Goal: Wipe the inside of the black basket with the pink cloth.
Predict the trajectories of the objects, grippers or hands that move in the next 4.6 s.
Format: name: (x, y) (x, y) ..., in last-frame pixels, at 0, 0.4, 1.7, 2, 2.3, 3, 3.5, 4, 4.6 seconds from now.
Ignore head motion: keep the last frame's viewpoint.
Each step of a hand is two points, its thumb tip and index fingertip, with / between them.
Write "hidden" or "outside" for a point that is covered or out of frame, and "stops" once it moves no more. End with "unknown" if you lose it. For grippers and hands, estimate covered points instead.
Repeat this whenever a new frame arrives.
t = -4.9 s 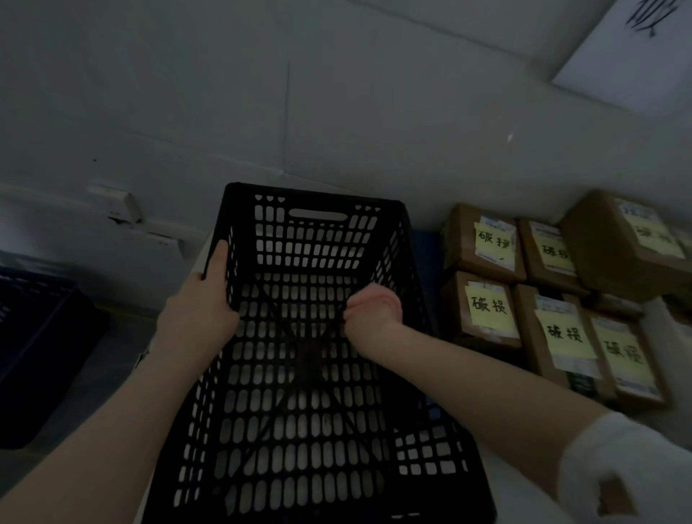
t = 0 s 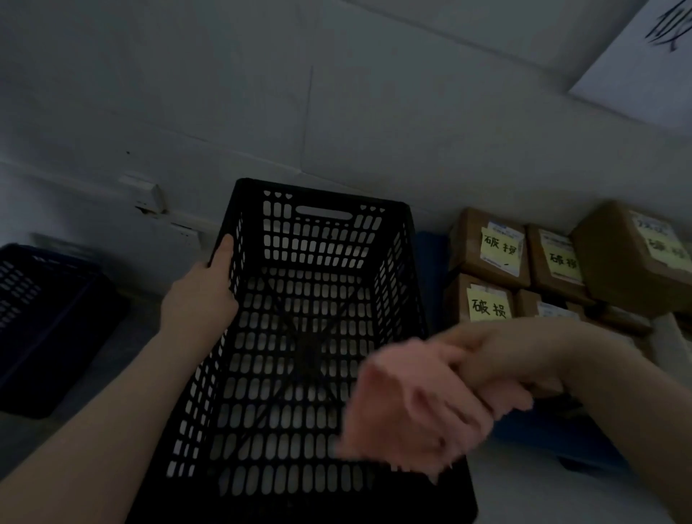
pink cloth: (416, 408) (379, 341) (235, 467) (246, 480) (244, 478) (222, 480) (241, 484) (232, 476) (277, 486)
left hand: (226, 285)/(225, 229) (237, 278)/(225, 229) (220, 324)/(212, 263) (214, 396)/(213, 331) (195, 396)/(202, 392) (196, 398)/(203, 394) (197, 393)/(210, 370) (198, 393)/(213, 369) (199, 389)/(212, 356)
right hand: (447, 391)/(415, 391) (383, 327)/(371, 301) (181, 488)/(187, 485) (208, 462)/(208, 455) (217, 474)/(211, 451) (228, 489)/(217, 498) (260, 480)/(236, 510) (256, 477)/(253, 479) (293, 493)/(287, 496)

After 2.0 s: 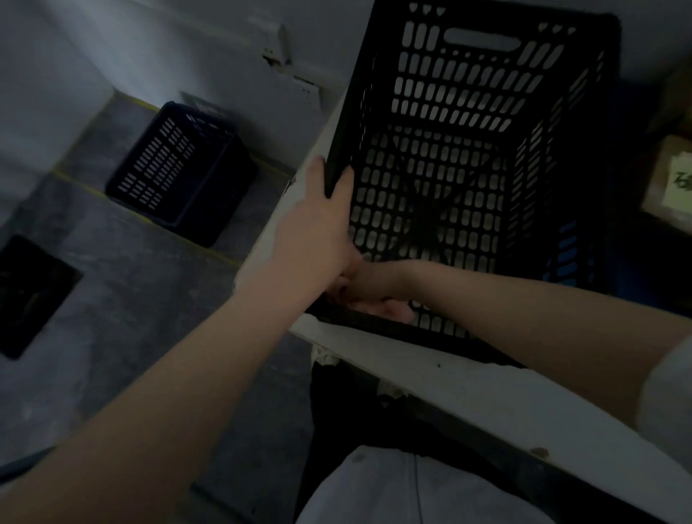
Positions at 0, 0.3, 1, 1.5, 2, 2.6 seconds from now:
pink cloth: (368, 303) (363, 303) (350, 296) (372, 294) (353, 301) (399, 308)
left hand: (350, 223)/(352, 160) (334, 220)/(338, 220) (334, 223)/(338, 222) (335, 218)/(345, 202) (336, 218)/(348, 202) (337, 214)/(347, 189)
right hand: (337, 282)/(339, 275) (344, 293)/(337, 277) (354, 303)/(346, 306) (388, 296)/(369, 311) (373, 306)/(368, 308) (411, 318)/(409, 316)

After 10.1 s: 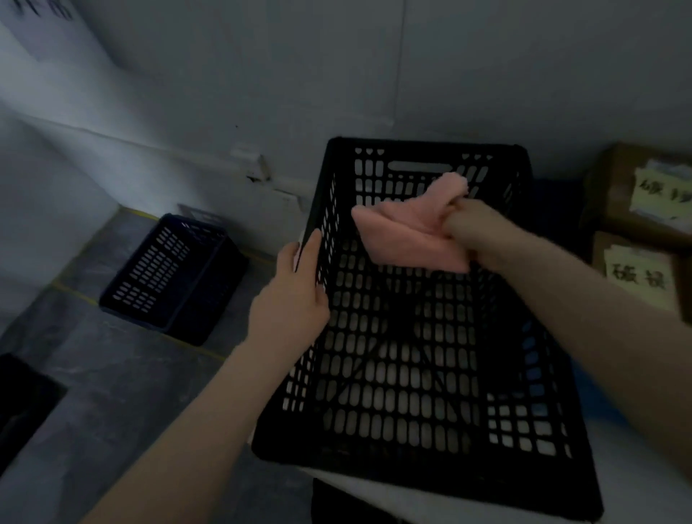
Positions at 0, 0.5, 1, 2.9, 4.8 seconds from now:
pink cloth: hidden hidden (352, 239) (330, 264) (326, 374)
left hand: (322, 283)/(316, 225) (318, 259)/(315, 204) (327, 253)/(316, 203) (306, 312)/(299, 262) (297, 306)/(294, 269)

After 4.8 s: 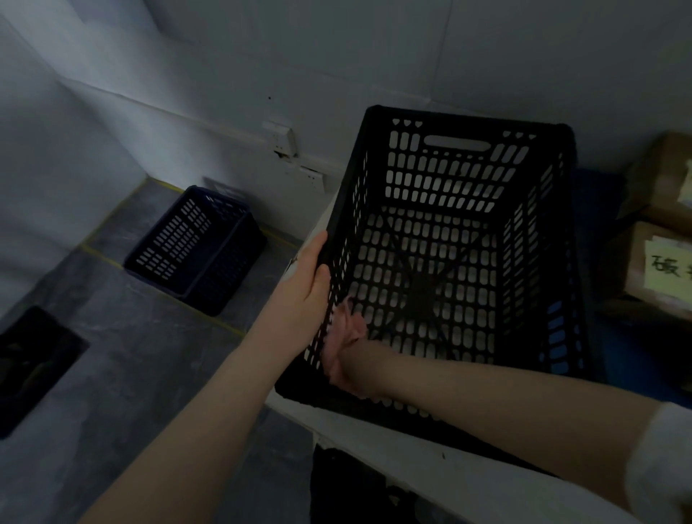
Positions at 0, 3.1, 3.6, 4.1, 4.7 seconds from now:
pink cloth: (343, 340) (378, 230) (374, 195) (370, 248) (363, 285)
left hand: (325, 263)/(324, 228) (349, 216)/(340, 184) (338, 228)/(349, 188) (339, 223)/(344, 180) (332, 217)/(342, 180)
right hand: (341, 371)/(342, 364) (361, 251)/(359, 243) (350, 228)/(346, 214) (365, 239)/(369, 237) (354, 309)/(345, 302)

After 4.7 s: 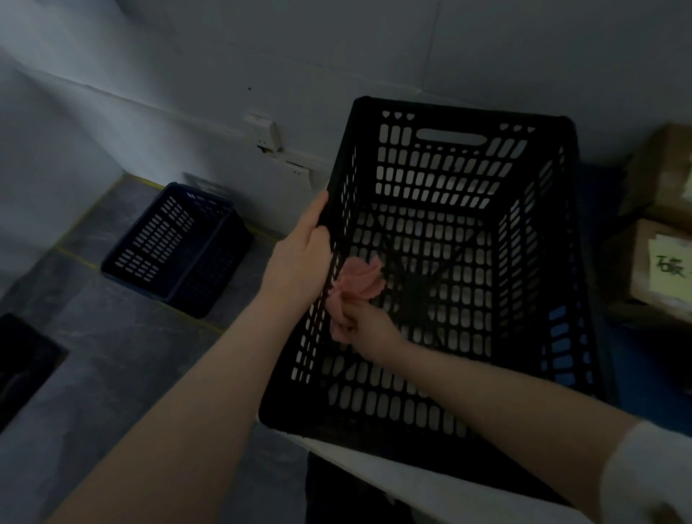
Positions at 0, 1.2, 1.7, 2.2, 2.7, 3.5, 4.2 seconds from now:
pink cloth: (354, 290) (348, 313) (339, 306) (340, 335) (322, 339) (326, 382) (375, 329)
left hand: (318, 222)/(328, 180) (322, 275)/(316, 217) (317, 265)/(317, 216) (318, 267)/(314, 214) (319, 267)/(321, 219) (318, 264)/(312, 217) (325, 264)/(318, 212)
right hand: (345, 316)/(336, 308) (337, 319)/(333, 319) (313, 336)/(315, 350) (314, 358)/(326, 337) (316, 367)/(304, 326) (323, 396)/(323, 390) (382, 291)/(385, 312)

